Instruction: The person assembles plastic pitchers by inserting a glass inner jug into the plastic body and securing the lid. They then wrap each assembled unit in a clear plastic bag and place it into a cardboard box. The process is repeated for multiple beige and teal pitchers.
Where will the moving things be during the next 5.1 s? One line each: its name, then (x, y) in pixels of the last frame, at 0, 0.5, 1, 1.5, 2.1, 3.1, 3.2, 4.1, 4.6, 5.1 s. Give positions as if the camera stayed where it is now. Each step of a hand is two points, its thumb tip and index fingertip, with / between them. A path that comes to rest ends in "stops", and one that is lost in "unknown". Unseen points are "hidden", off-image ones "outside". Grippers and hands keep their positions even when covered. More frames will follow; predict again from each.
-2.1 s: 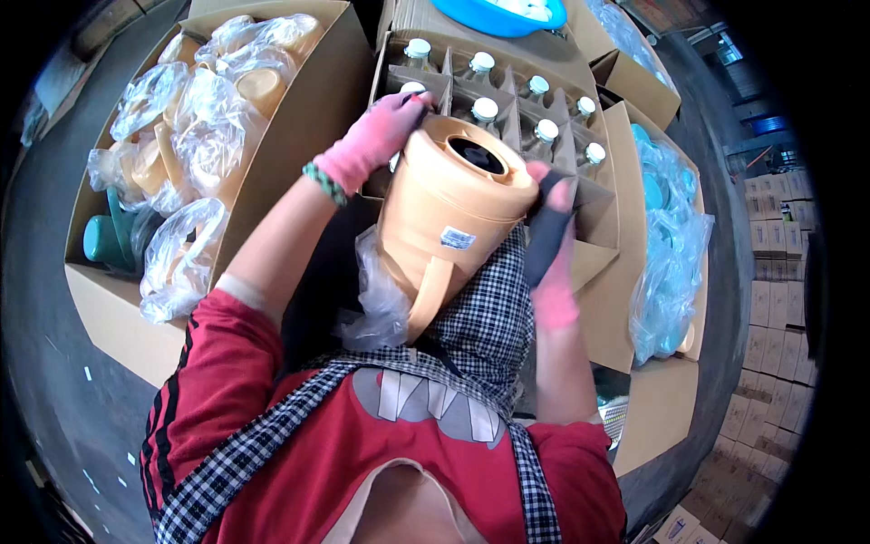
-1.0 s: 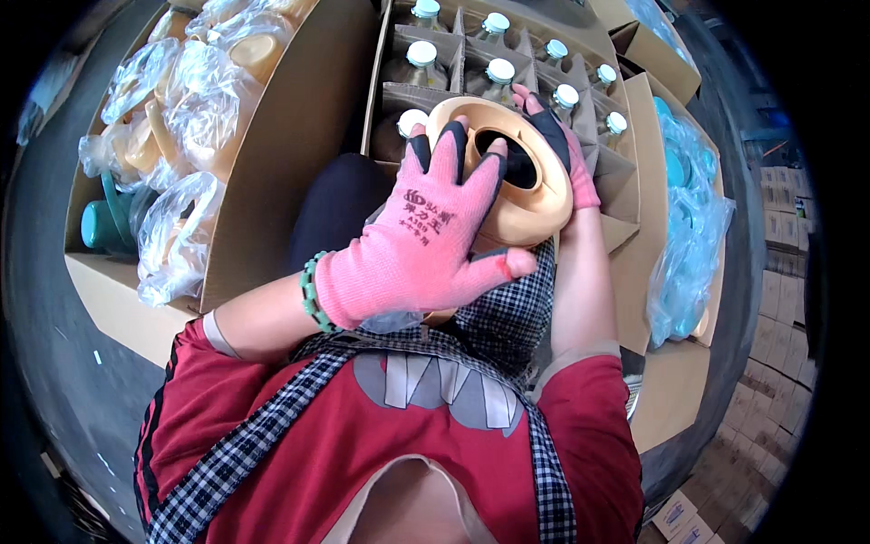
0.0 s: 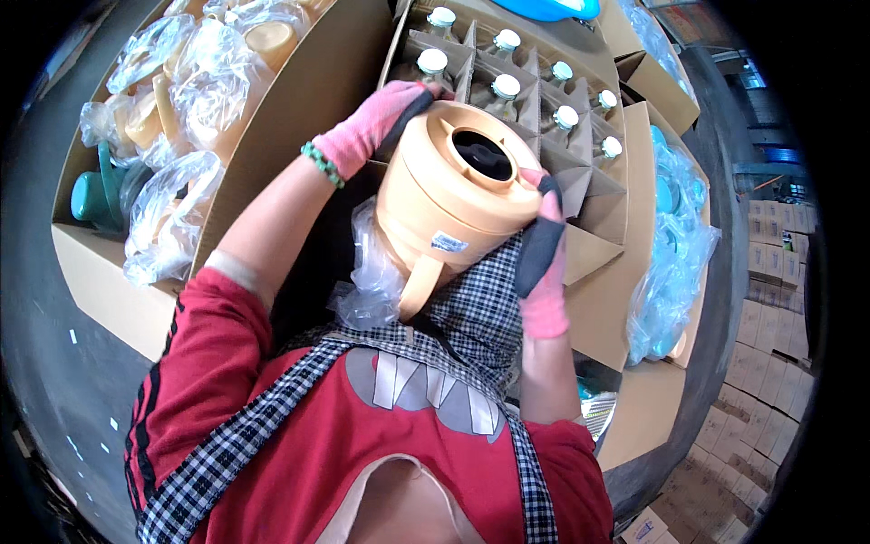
beige plastic pitcher: (446, 211) (465, 220) (474, 240) (466, 242) (449, 217) (462, 221) (466, 222) (460, 199) (484, 174) (466, 203)
clear plastic bag: (370, 275) (370, 275) (370, 275) (370, 275) (370, 275) (370, 275) (370, 275) outside (345, 88) outside
left hand: (443, 90)/(458, 98) (470, 122)/(464, 108) (514, 201)/(497, 185) (520, 217)/(496, 197) (450, 86)/(466, 102) (453, 109)/(475, 136) (454, 111)/(475, 136) (158, 107)/(135, 59) (384, 348)/(436, 261) outside
right hand: (565, 186)/(535, 169) (573, 157)/(541, 147) (568, 139)/(532, 130) (545, 147)/(518, 133) (513, 189)/(514, 158) (474, 321)/(480, 311) (423, 315)/(421, 316) (435, 292)/(438, 292) (603, 181)/(562, 163) (596, 145)/(605, 117)

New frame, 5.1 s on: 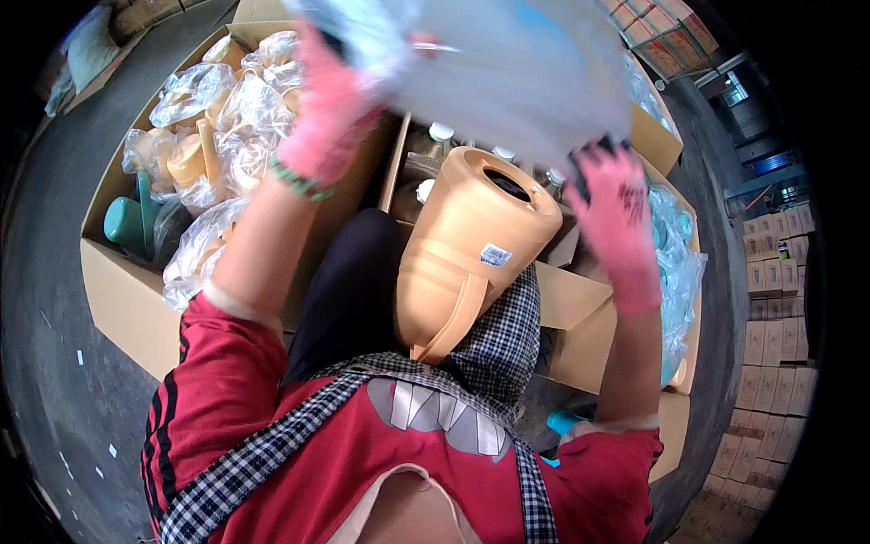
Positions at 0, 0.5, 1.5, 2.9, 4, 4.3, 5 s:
beige plastic pitcher: (468, 252) (468, 252) (524, 241) (204, 146) (540, 163) (586, 239) (470, 270)
clear plastic bag: (496, 68) (486, 171) (534, 150) (162, 229) (441, 234) (538, 334) (505, 317)
left hand: (403, 54)/(382, 32) (393, 191)/(401, 188) (472, 199)/(492, 167) (282, 243)/(254, 240) (285, 239)/(260, 97) (433, 153)/(423, 111) (351, 195)/(361, 195)
right hand: (571, 194)/(577, 170) (510, 321)/(515, 306) (629, 281)/(627, 252) (285, 157)/(284, 155) (482, 289)/(473, 253) (494, 364)/(487, 327) (500, 352)/(472, 353)

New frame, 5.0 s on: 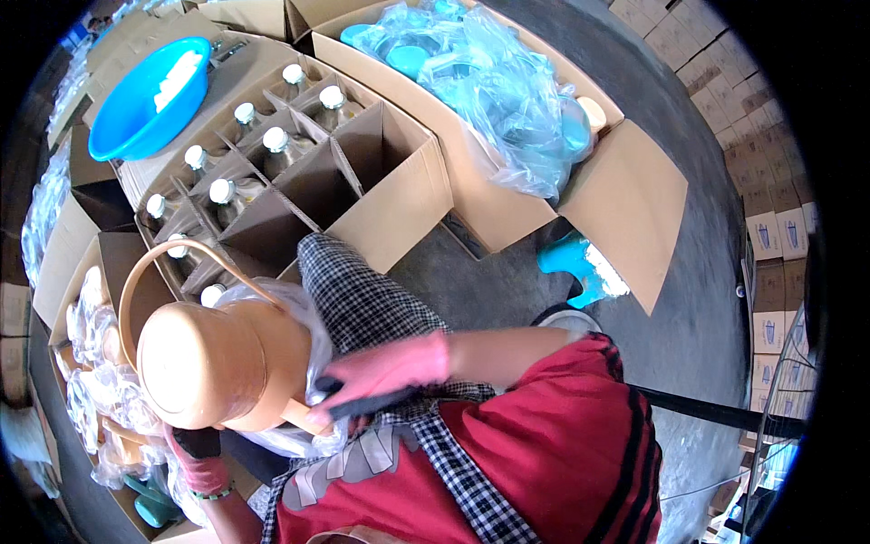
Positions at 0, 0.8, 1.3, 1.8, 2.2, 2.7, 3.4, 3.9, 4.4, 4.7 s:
beige plastic pitcher: (242, 364) (237, 348) (240, 347) (250, 336) (254, 334) (248, 338) (244, 348) (220, 355) (321, 341) (579, 65)
clear plastic bag: (302, 360) (313, 358) (321, 348) (329, 336) (335, 330) (331, 325) (308, 405) (265, 346) (335, 324) (597, 67)
teal plastic pitcher: (541, 139) (536, 141) (541, 149) (577, 115) (473, 34) (463, 43) (458, 35) stops
clear plastic bag: (533, 139) (528, 139) (533, 148) (570, 112) (484, 30) (471, 39) (457, 37) stops
teal cup lid: hidden hidden hidden (629, 79) (366, 28) (367, 89) (354, 95) stops
left hand: (169, 391)/(176, 380) (171, 378)/(174, 364) (173, 374)/(177, 360) (179, 366)/(181, 362) (186, 376)/(186, 370) (208, 390)/(197, 383) (213, 385)/(200, 368) (270, 412)/(235, 381) (182, 397)/(138, 366) (219, 362)/(192, 339)
right hand: (315, 403)/(321, 405) (533, 71)/(544, 78) (554, 107)/(552, 113) (596, 69)/(604, 68) (381, 35)/(397, 26) (397, 82)/(408, 71) (328, 364)/(320, 324) (294, 403)/(247, 336) (347, 181)/(364, 115) unknown

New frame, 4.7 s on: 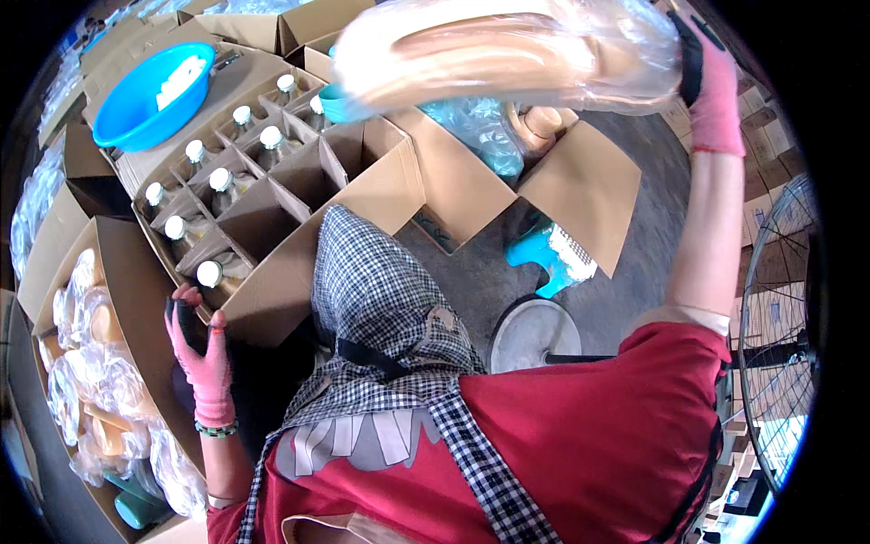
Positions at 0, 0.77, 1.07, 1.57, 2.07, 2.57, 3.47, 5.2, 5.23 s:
beige plastic pitcher: (510, 61) (547, 107) (510, 112) (524, 105) (504, 115) (468, 94) (444, 102) (456, 71) (453, 70)
clear plastic bag: (523, 61) (559, 103) (516, 109) (535, 100) (497, 116) (459, 101) (436, 117) (446, 75) (445, 75)
bagged teal pitcher: (498, 150) (498, 150) (498, 150) (498, 150) (498, 150) (498, 150) (498, 150) (484, 168) (482, 171)
left hand: (214, 317)/(190, 294) (262, 319)/(238, 292) (302, 330)/(286, 303) (306, 299)/(295, 272) (435, 197)/(424, 155) (445, 108)/(433, 106) (366, 92)/(355, 80) (403, 56)/(400, 43) (400, 56)/(397, 45)
right hand: (667, 22)/(663, 16) (596, 47)/(591, 52) (538, 67)/(546, 70) (560, 56)/(554, 63) (520, 84)/(516, 89) (602, 90)/(589, 87) (537, 125)/(546, 133) (487, 152)/(480, 160) (485, 152)/(478, 161)

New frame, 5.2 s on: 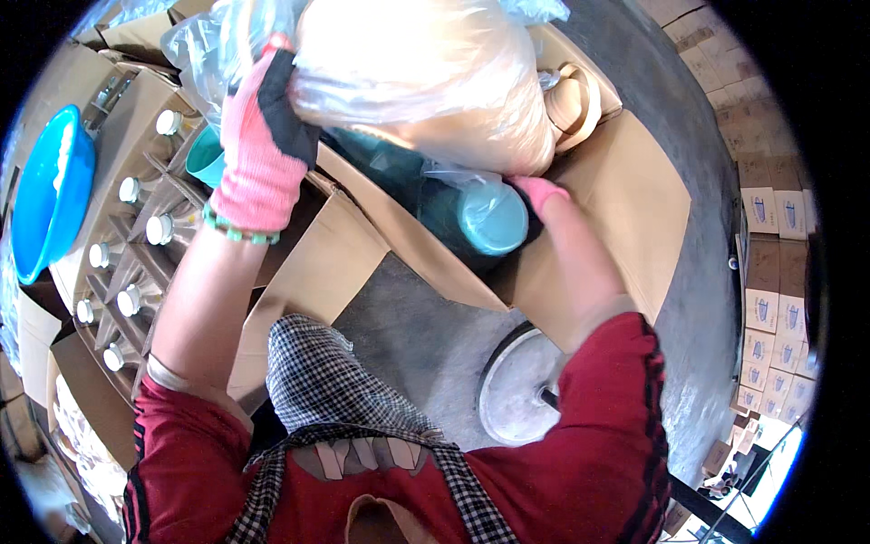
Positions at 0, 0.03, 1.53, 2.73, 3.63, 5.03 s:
beige plastic pitcher: (428, 82) (420, 82) (207, 171) (602, 114) (532, 155) (532, 140)
clear plastic bag: (408, 88) (404, 91) (177, 204) (603, 104) (520, 147) (521, 137)
bagged teal pitcher: (489, 218) (485, 218) (481, 193) (461, 186) (457, 189) (488, 218)
left hand: (303, 72)/(291, 44) (293, 78)/(283, 53) (44, 359)/(33, 328) (613, 35)/(580, 9) (290, 394)/(278, 365) (259, 429)/(250, 415)
right hand: (496, 175)/(486, 183) (493, 174)/(484, 182) (512, 142)/(506, 140) (466, 234)/(483, 198) (474, 217)/(491, 191) (548, 125)/(560, 120)

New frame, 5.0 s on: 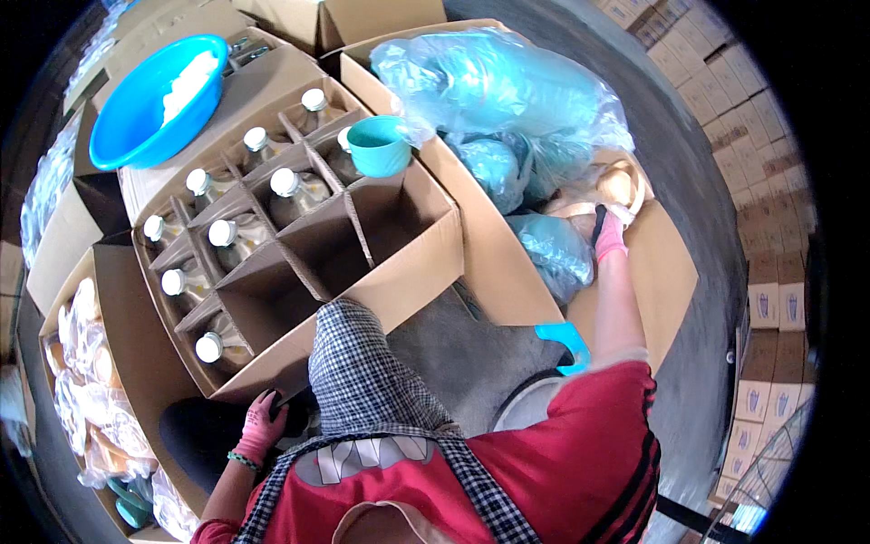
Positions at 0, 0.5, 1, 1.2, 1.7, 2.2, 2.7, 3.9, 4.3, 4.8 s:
beige plastic pitcher: (578, 211) (605, 224) stops
clear plastic bag: (571, 207) (604, 223) stops
teal plastic pitcher: (503, 88) (502, 82) (541, 86) (530, 232) outside (209, 498) hidden (268, 514) (253, 431) (272, 362)
clear plastic bag: (496, 92) (501, 82) (572, 51) (550, 148) outside (161, 498) hidden (271, 476) (254, 408) (236, 458)
left hand: (285, 408)/(279, 392) (302, 423)/(295, 407) (302, 424)/(293, 402) (338, 432)/(271, 375) (171, 510)/(119, 454) (191, 475)/(161, 451) unknown
right hand: (593, 200)/(602, 198) (440, 103)/(431, 78) unknown

